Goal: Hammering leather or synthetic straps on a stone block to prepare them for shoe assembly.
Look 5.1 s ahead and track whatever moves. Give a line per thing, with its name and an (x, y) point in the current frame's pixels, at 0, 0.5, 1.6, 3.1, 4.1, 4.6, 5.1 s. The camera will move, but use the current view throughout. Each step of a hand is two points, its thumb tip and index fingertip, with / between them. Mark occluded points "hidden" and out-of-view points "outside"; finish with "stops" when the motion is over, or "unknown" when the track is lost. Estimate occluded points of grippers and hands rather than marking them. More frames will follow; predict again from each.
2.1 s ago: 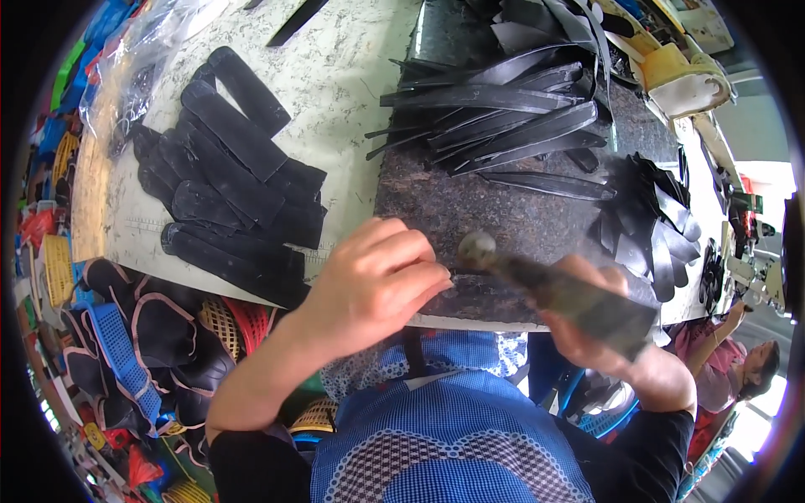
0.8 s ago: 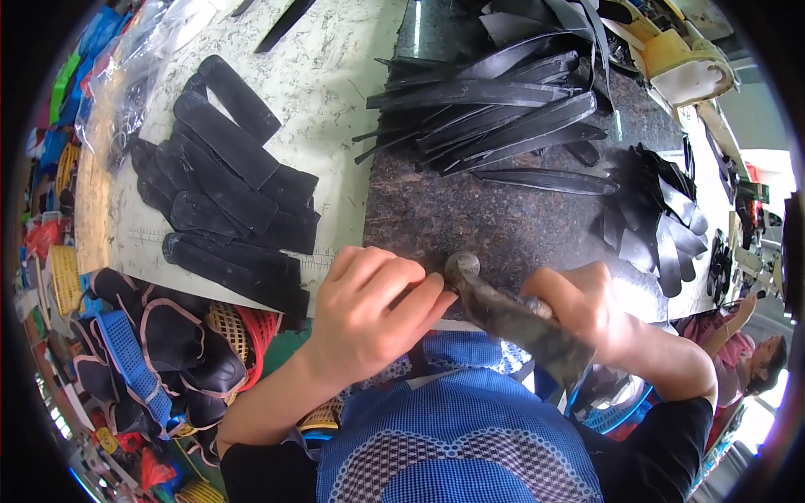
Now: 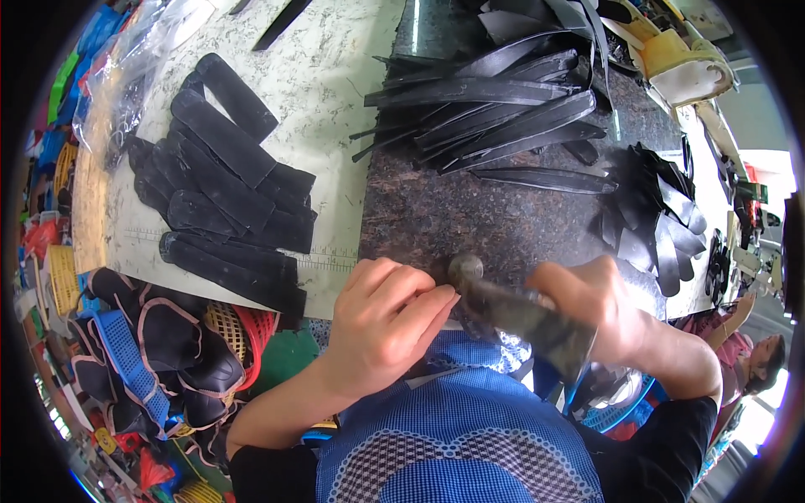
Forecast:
metal hammer: (531, 317) (550, 299) (544, 320) (601, 225) (595, 245) (596, 217) (569, 232)
black leather strap: (470, 317) (468, 310) (458, 327) (469, 277) (484, 249) (492, 239) (481, 245)
left hand: (444, 307)/(447, 294) (442, 305)/(448, 293) (455, 299)/(461, 286) (473, 261)/(479, 253) (466, 261)/(481, 242) (472, 256)/(487, 231) (438, 282)/(463, 250)
right hand: (524, 315)/(542, 298) (528, 313)/(545, 294) (534, 312)/(552, 296) (572, 260)/(576, 246) (557, 265)/(563, 245) (568, 249)/(568, 240) (539, 267)/(551, 251)

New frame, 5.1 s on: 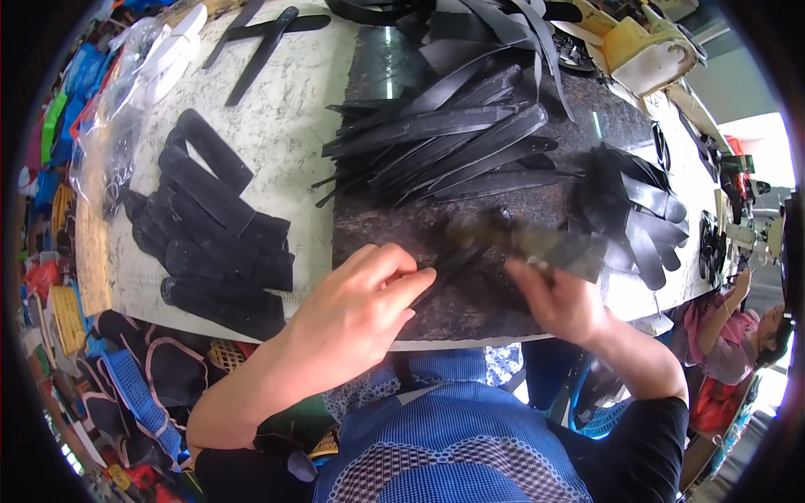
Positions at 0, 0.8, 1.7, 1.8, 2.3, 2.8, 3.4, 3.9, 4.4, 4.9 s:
metal hammer: (535, 245) (501, 286) (430, 354) (456, 297) (618, 217) (580, 235) (232, 211) (502, 188) (590, 289) (575, 273)
black leather strap: (450, 268) (459, 258) (453, 263) (451, 259) (488, 133) (441, 119) stops
black leather strap: (214, 148) (214, 148) (214, 148) (214, 148) (214, 148) (220, 158) (92, 97) (387, 334) (499, 281) (494, 296)
left hand: (411, 307)/(429, 276) (385, 331)/(381, 313) (375, 336)/(362, 344) (390, 338)/(376, 338) (441, 188)/(455, 173) (220, 160)/(236, 131) (100, 92)/(97, 90) (377, 335)/(380, 284) (498, 263)/(510, 247) (486, 280)/(506, 266)
right hand: (509, 283)/(518, 266) (477, 305)/(479, 295) (442, 337)/(453, 323) (450, 315)/(462, 306) (616, 244)/(599, 260) (577, 263)/(567, 280) (259, 238)/(280, 222) (434, 312)/(461, 261) (573, 319)/(578, 301) (576, 291)/(588, 279)

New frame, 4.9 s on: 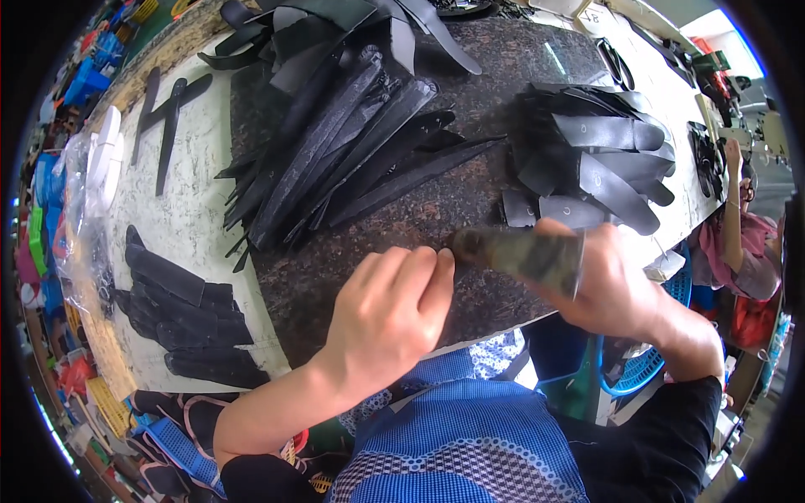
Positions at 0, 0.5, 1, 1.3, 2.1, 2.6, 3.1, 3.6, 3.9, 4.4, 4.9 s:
metal hammer: (528, 254) (526, 304) (528, 257) (521, 274) (495, 268) (496, 273) (479, 279) (467, 291) (484, 271) (457, 319) (464, 308)
black leather strap: (428, 308) (417, 306) (424, 277) (422, 272) (403, 300) (403, 294) (398, 289) (389, 290) (397, 288) (394, 289) (402, 300)
left hand: (426, 287)/(441, 268) (407, 303)/(425, 279) (407, 281)/(422, 259) (402, 303)/(411, 272) (385, 324)/(382, 315) (379, 324)/(380, 306) (372, 347)/(367, 333) (368, 351)/(360, 345) (367, 337)/(361, 331) (371, 348)/(358, 338) (359, 345)/(346, 340)
right hand: (535, 274)/(546, 257) (517, 306)/(527, 285) (520, 259)/(512, 240) (507, 279)/(496, 260) (482, 305)/(479, 291) (477, 300)/(481, 287) (468, 317)/(467, 299) (459, 331)/(455, 313) (459, 317)/(455, 297) (449, 338)/(448, 319) (445, 323)/(439, 311)

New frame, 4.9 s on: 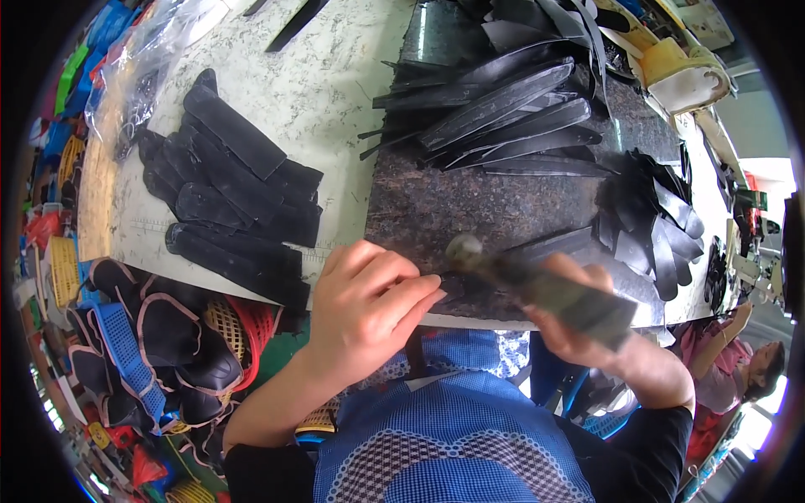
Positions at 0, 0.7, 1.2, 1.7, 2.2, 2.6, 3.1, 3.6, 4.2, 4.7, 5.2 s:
metal hammer: (548, 289) (530, 308) (533, 310) (534, 320) (543, 316) (523, 314) (524, 317) (525, 325) (533, 313) (539, 322) (578, 272)
black leather strap: (518, 258) (486, 308) (471, 312) (467, 315) (471, 313) (466, 317) (465, 320) (465, 323) (465, 320) (468, 319) (470, 302)
left hand: (429, 293)/(428, 281) (429, 291)/(436, 279) (422, 302)/(429, 290) (430, 309)/(436, 294) (433, 304)/(436, 288) (438, 308)/(439, 295) (438, 309)/(444, 296) (446, 304)/(449, 294) (452, 306)/(459, 293) (459, 303)/(469, 290) (477, 279)/(488, 261)
right hand: (522, 299)/(529, 283) (525, 319)/(532, 298) (513, 317)/(530, 300) (509, 318)/(525, 304) (517, 315)/(532, 296) (516, 316)/(528, 302) (516, 321)/(531, 305) (524, 316)/(538, 302) (529, 315)/(543, 301) (537, 315)/(554, 300) (559, 302)/(573, 281)

